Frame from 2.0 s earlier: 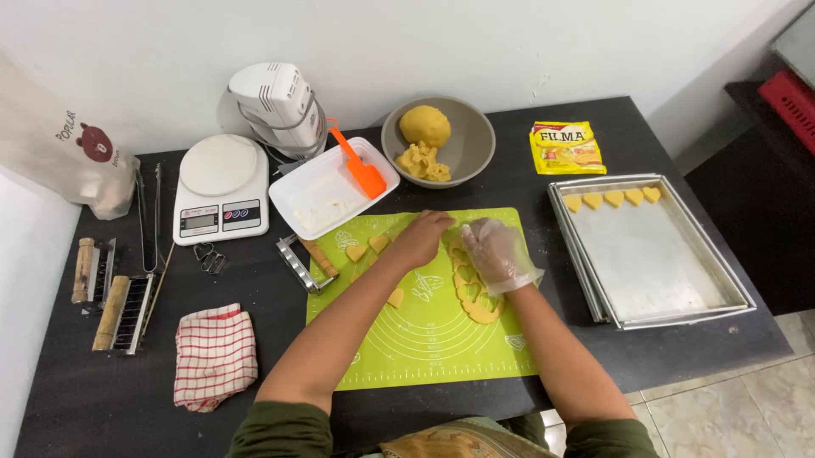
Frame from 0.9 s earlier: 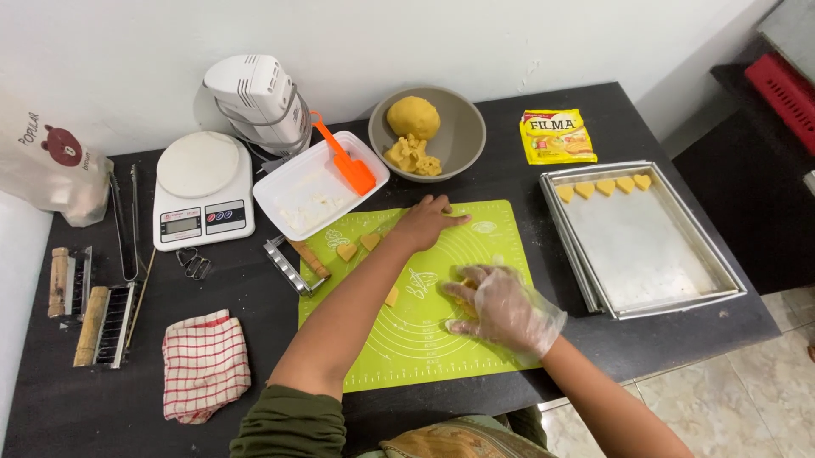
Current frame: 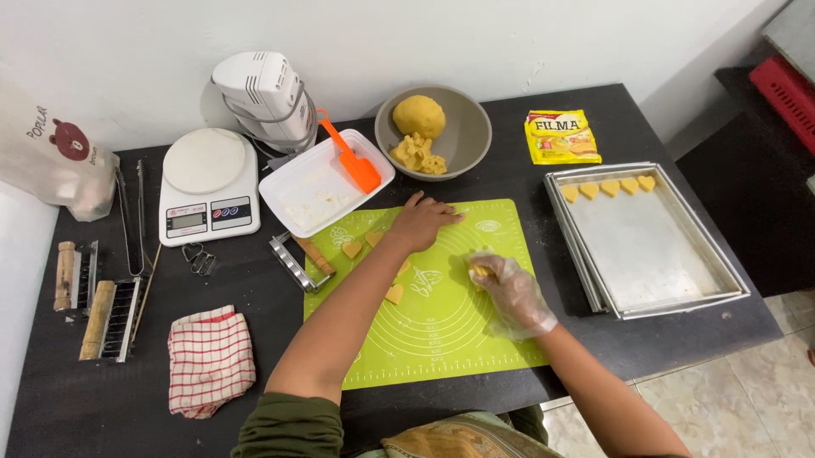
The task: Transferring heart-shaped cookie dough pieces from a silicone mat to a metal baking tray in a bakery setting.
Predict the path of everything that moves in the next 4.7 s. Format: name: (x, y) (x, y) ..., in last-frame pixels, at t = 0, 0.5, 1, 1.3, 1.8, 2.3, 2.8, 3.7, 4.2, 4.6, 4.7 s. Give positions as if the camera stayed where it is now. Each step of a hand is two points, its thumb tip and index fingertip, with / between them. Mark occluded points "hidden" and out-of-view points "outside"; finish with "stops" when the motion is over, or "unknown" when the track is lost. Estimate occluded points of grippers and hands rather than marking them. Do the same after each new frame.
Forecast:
yellow cookie dough piece: (480, 271) (485, 278) (474, 275) (468, 273) (458, 269) (459, 273) (460, 276) hidden hidden (470, 300) (474, 297)
right hand: (465, 275)/(462, 265) (476, 252)/(467, 244) (457, 300)/(463, 294) (452, 258)/(468, 262) (450, 256)/(453, 241) (439, 276)/(443, 264) (452, 270)/(443, 250) (446, 286)/(450, 281) (422, 249)/(427, 241) (478, 287)/(476, 271) (471, 279)/(478, 263)

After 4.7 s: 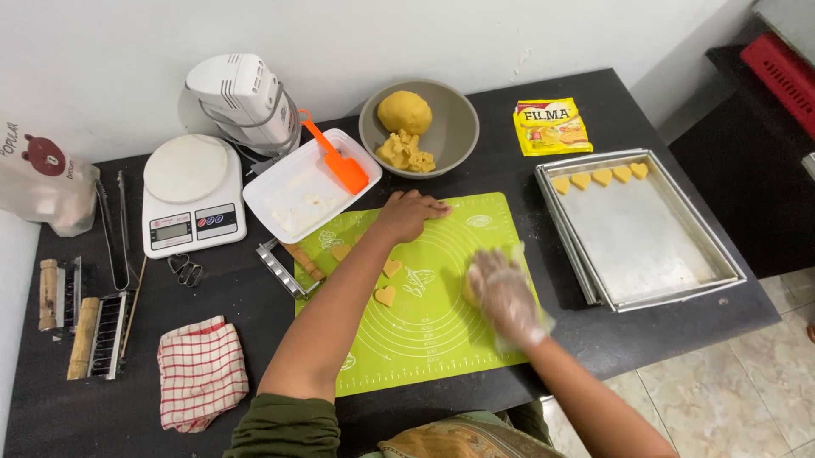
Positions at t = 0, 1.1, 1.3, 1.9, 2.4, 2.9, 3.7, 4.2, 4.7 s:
yellow cookie dough piece: (470, 293) (468, 276) (465, 278) hidden hidden hidden hidden (459, 272) (459, 272)
left hand: (420, 212)/(448, 214) (420, 216)/(448, 213) (420, 215)/(448, 213) (414, 216)/(452, 210) (423, 214)/(448, 213) (421, 217)/(446, 213) (423, 339)/(428, 352) (442, 333)/(452, 326) (494, 325)/(488, 327)
right hand: (465, 275)/(473, 258) (475, 237)/(467, 216) (449, 237)/(445, 232) (459, 295)/(460, 264) (429, 286)/(430, 269) (452, 293)/(446, 268) (430, 298)/(425, 264) (460, 248)/(466, 206) (547, 237)/(532, 193)

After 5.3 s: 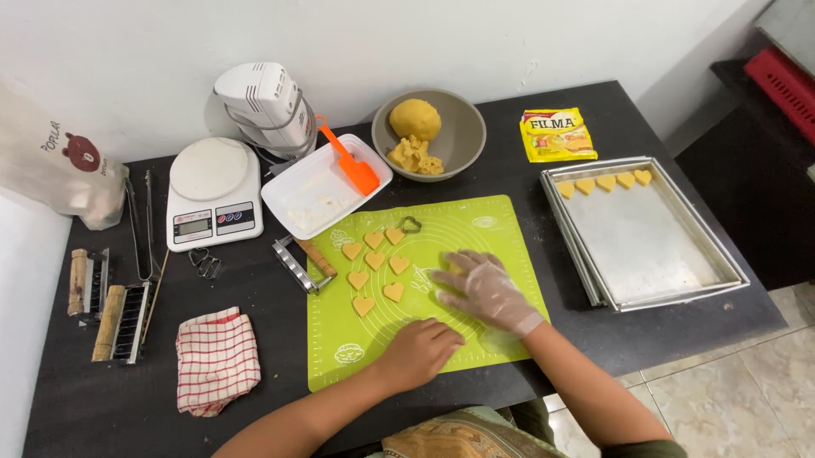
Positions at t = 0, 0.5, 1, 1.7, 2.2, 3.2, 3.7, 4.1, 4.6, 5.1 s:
yellow cookie dough piece: hidden hidden (473, 263) hidden hidden (459, 252) (476, 273) stops
left hand: (458, 348)/(463, 343) (438, 341)/(444, 336) (441, 342)/(447, 337) (438, 341)/(445, 336) (435, 338)/(444, 336) (438, 340)/(447, 337) stops
right hand: (439, 288)/(429, 268) (445, 227)/(459, 251) (476, 242)/(456, 245) (435, 225)/(449, 198) (421, 247)/(425, 207) (463, 253)/(459, 229) (477, 252)/(483, 237) (436, 239)/(441, 217) (425, 236)/(434, 201) (427, 216)/(435, 192)

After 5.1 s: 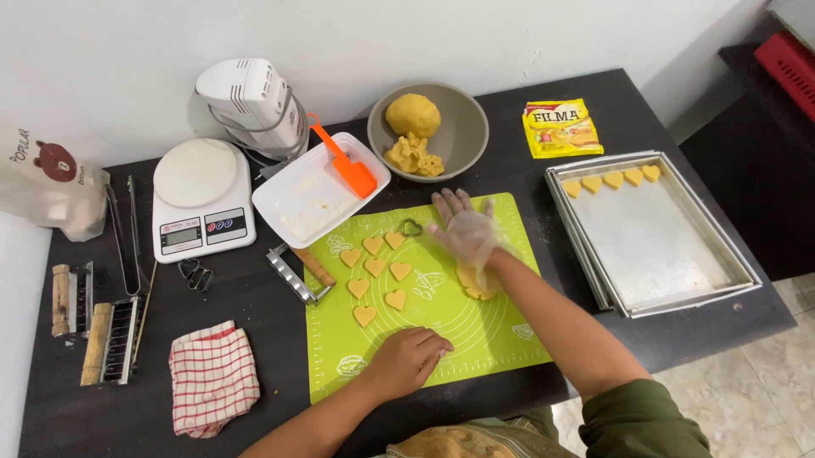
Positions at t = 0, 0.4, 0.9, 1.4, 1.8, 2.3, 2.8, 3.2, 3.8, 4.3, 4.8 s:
yellow cookie dough piece: (476, 280) (476, 278) (476, 278) (476, 278) (476, 281) (482, 286) (467, 244) (470, 266) hidden hidden hidden
right hand: (427, 221)/(434, 194) (439, 234)/(439, 205) (425, 272)/(427, 227) (469, 220)/(467, 213) (456, 247)/(466, 248) (476, 278)/(476, 269) (474, 254)/(490, 245) (478, 230)/(464, 215) (424, 244)/(435, 207) (420, 235)/(430, 197) (464, 256)/(431, 222)

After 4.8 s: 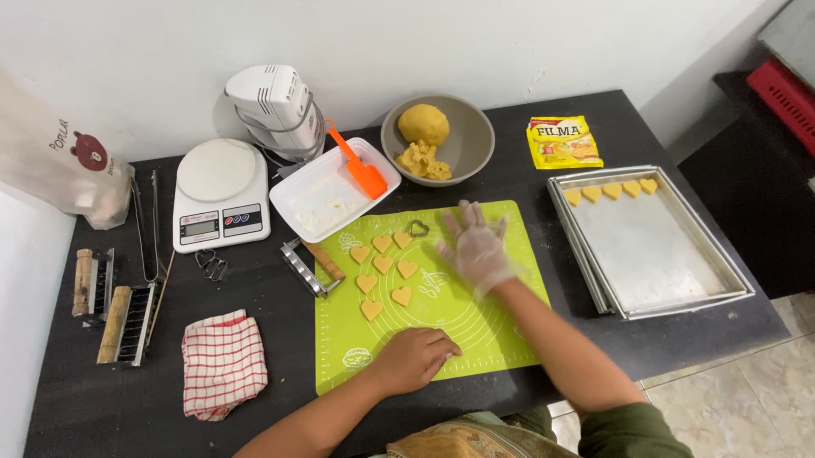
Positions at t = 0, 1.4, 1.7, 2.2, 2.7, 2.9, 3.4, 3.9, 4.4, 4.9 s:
yellow cookie dough piece: hidden (482, 266) (483, 264) (496, 235) (487, 275) stops
heart-shaped metal cookie cutter: (418, 229) (418, 229) (418, 229) (418, 229) (418, 229) (418, 229) (418, 229) (418, 229) (422, 229) (483, 251)
left hand: (448, 355)/(460, 353) (448, 353)/(460, 351) (447, 354)/(460, 351) (449, 357)/(462, 356) (450, 364)/(463, 365) (449, 365)/(462, 366) (451, 365)/(463, 369) (436, 303)/(443, 301) (421, 238)/(425, 216) (493, 259)/(486, 241)
right hand: (472, 254)/(442, 221) (461, 251)/(466, 240) (467, 254)/(467, 241) (488, 233)/(483, 229) (475, 243)/(476, 220) (445, 252)/(450, 222) (438, 256)/(443, 221) (556, 196)/(506, 193) (561, 196)/(517, 194) (559, 197)/(518, 196)

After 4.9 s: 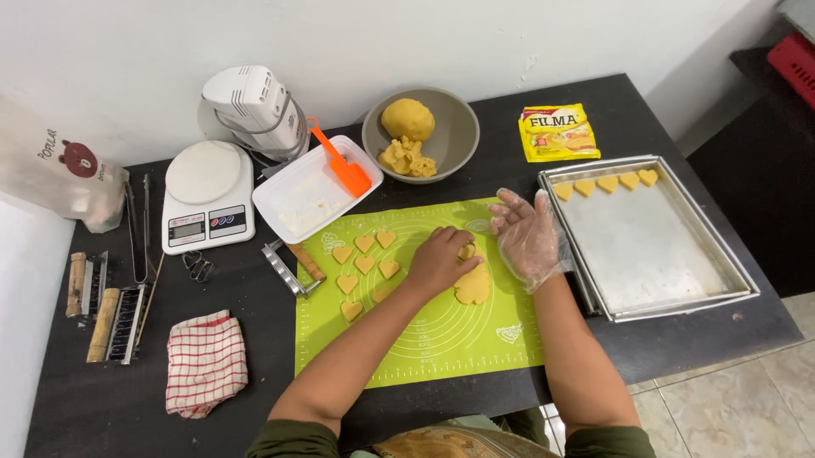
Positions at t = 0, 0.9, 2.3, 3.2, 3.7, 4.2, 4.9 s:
heart-shaped metal cookie cutter: (466, 251) (468, 250) (461, 250) (462, 252) (406, 239) (398, 242) (403, 246)
heart-shaped dough piece: hidden (468, 251) hidden hidden (406, 239) (402, 243) (398, 248)
left hand: (476, 259)/(469, 240) (479, 264)/(469, 238) (460, 256)/(460, 246) (469, 263)/(460, 242) (407, 248)/(408, 226) (403, 251)/(394, 232) (411, 253)/(402, 235)
right hand: (545, 193)/(503, 193) (501, 215)/(490, 214) (475, 257)/(475, 251) (467, 248)/(465, 240) (456, 250)/(447, 240) (405, 234)/(402, 219) (415, 227)/(413, 216)

